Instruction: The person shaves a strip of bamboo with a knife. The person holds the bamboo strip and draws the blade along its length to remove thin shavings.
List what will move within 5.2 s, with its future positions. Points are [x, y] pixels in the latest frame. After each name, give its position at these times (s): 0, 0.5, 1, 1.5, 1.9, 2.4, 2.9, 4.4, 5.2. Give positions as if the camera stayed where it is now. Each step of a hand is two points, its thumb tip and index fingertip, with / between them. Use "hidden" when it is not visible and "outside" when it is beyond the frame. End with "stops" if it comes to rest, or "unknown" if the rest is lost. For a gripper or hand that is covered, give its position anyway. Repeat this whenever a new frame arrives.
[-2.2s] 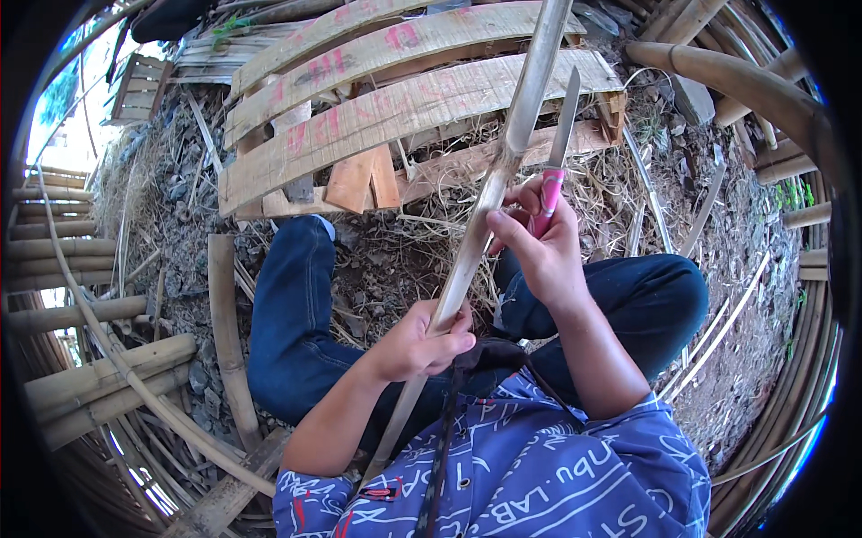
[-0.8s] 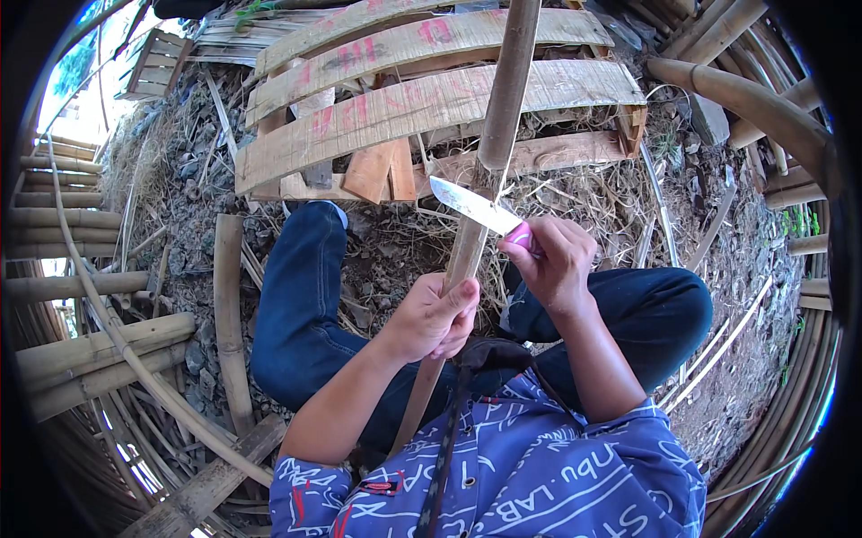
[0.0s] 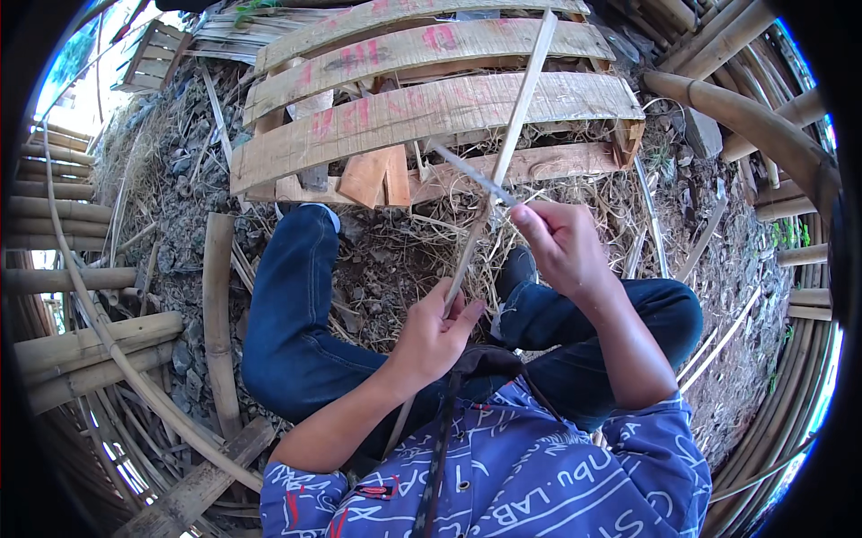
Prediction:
long bamboo strip: [482, 218] [458, 220] [461, 229] [450, 243] [445, 260] [436, 279] [438, 282] [389, 285] [409, 303]
pink-handled knife: [493, 188] [470, 206] [474, 204] [469, 213] [464, 227] [478, 212] [437, 260] [522, 221] [476, 133]
left hand: [477, 297]/[463, 310] [443, 285]/[446, 299] [444, 287]/[451, 297] [430, 306]/[435, 325] [422, 332]/[428, 344] [413, 348]/[417, 367] [418, 348]/[421, 348] [380, 361]/[387, 383] [385, 384]/[390, 402]
right hand: [512, 208]/[528, 233] [483, 218]/[512, 230] [480, 219]/[518, 216] [477, 228]/[516, 218] [484, 219]/[521, 214] [489, 232]/[513, 250] [449, 272]/[492, 261] [526, 242]/[533, 273] [484, 151]/[516, 170]

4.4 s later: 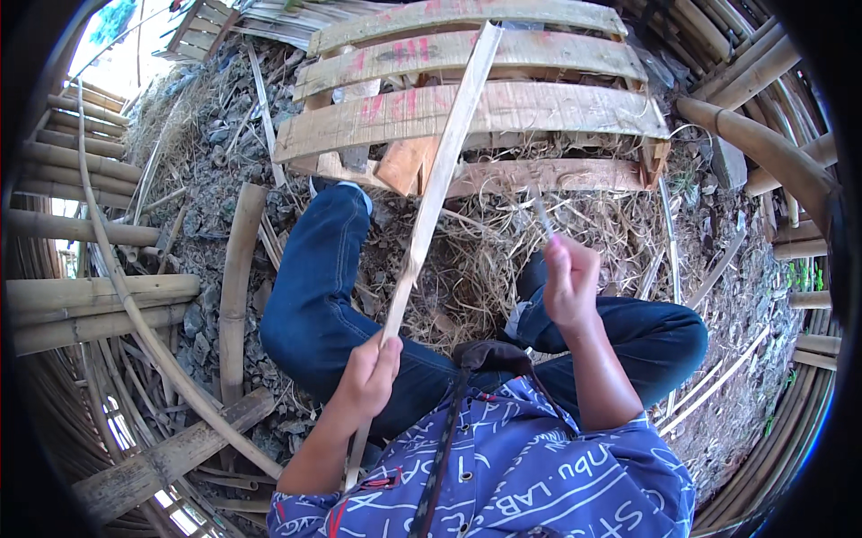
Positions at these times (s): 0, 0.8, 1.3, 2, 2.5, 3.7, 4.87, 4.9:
long bamboo strip: [414, 266] [429, 289] [429, 297] [424, 283] [437, 275] [434, 283] hidden hidden
pink-handled knife: [544, 219] [510, 136] [542, 128] [458, 191] [427, 256] [435, 254] [565, 115] [571, 115]
left hand: [395, 338]/[398, 360] [396, 362]/[398, 381] [387, 374]/[389, 392] [397, 353]/[402, 370] [413, 345]/[411, 354] [406, 341]/[403, 373] unknown
right hand: [547, 238]/[550, 270] [516, 154]/[543, 176] [566, 144]/[591, 163] [473, 207]/[497, 227] [439, 269]/[480, 276] [446, 267]/[489, 266] [567, 132]/[598, 159] [572, 130]/[601, 156]

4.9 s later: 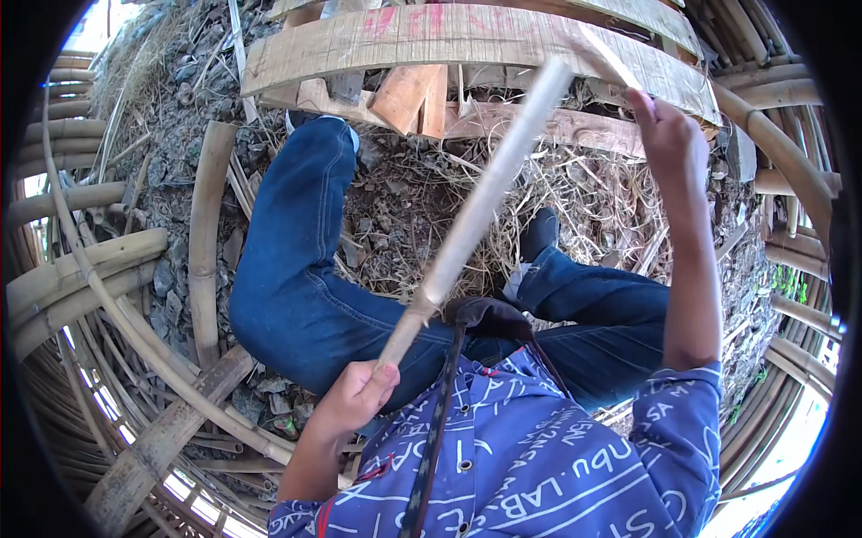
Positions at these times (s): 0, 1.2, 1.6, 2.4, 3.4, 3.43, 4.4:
long bamboo strip: hidden [443, 250] [438, 251] [409, 240] [441, 238] stops
pink-handled knife: [622, 73] [543, 80] [558, 70] [492, 170] [456, 206] [456, 207] [481, 191]
right hand: [623, 91]/[646, 126] [551, 103]/[576, 129] [562, 89]/[586, 124] [509, 191]/[514, 208] [469, 221]/[513, 207] [468, 222]/[511, 207] [491, 204]/[536, 186]

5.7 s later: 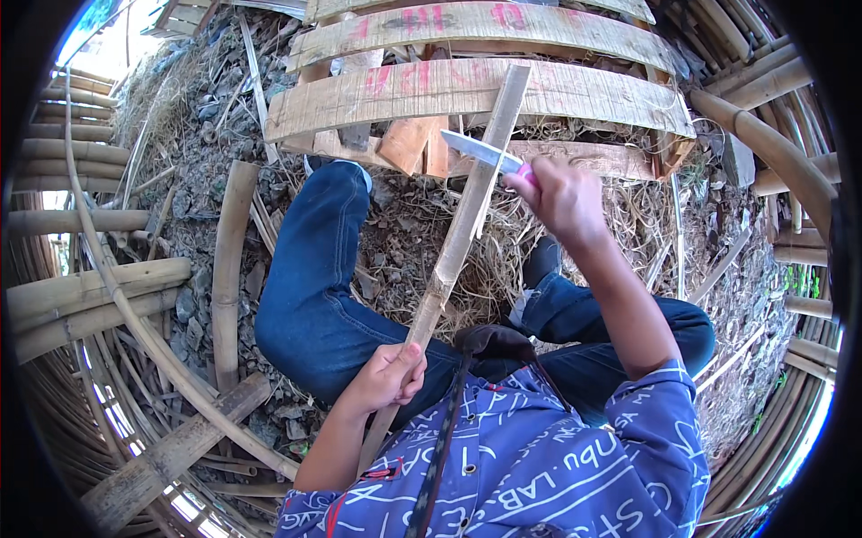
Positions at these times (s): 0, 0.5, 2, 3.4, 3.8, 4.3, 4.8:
long bamboo strip: [448, 268] [425, 278] [440, 263] [441, 265] [442, 267] [444, 280] [431, 315]
pink-handled knife: [498, 159] [582, 134] [453, 244] [457, 220] [479, 190] [540, 150] [544, 154]
left hand: [414, 338]/[414, 372] [392, 350]/[389, 385] [420, 327]/[416, 360] [417, 337]/[414, 370] [415, 341]/[410, 372] [407, 357]/[401, 391] [401, 389]/[395, 416]
right hand: [504, 184]/[539, 183] [591, 150]/[604, 158] [466, 256]/[502, 250] [465, 236]/[504, 234] [488, 202]/[526, 199] [541, 166]/[569, 172] [545, 158]/[572, 170]

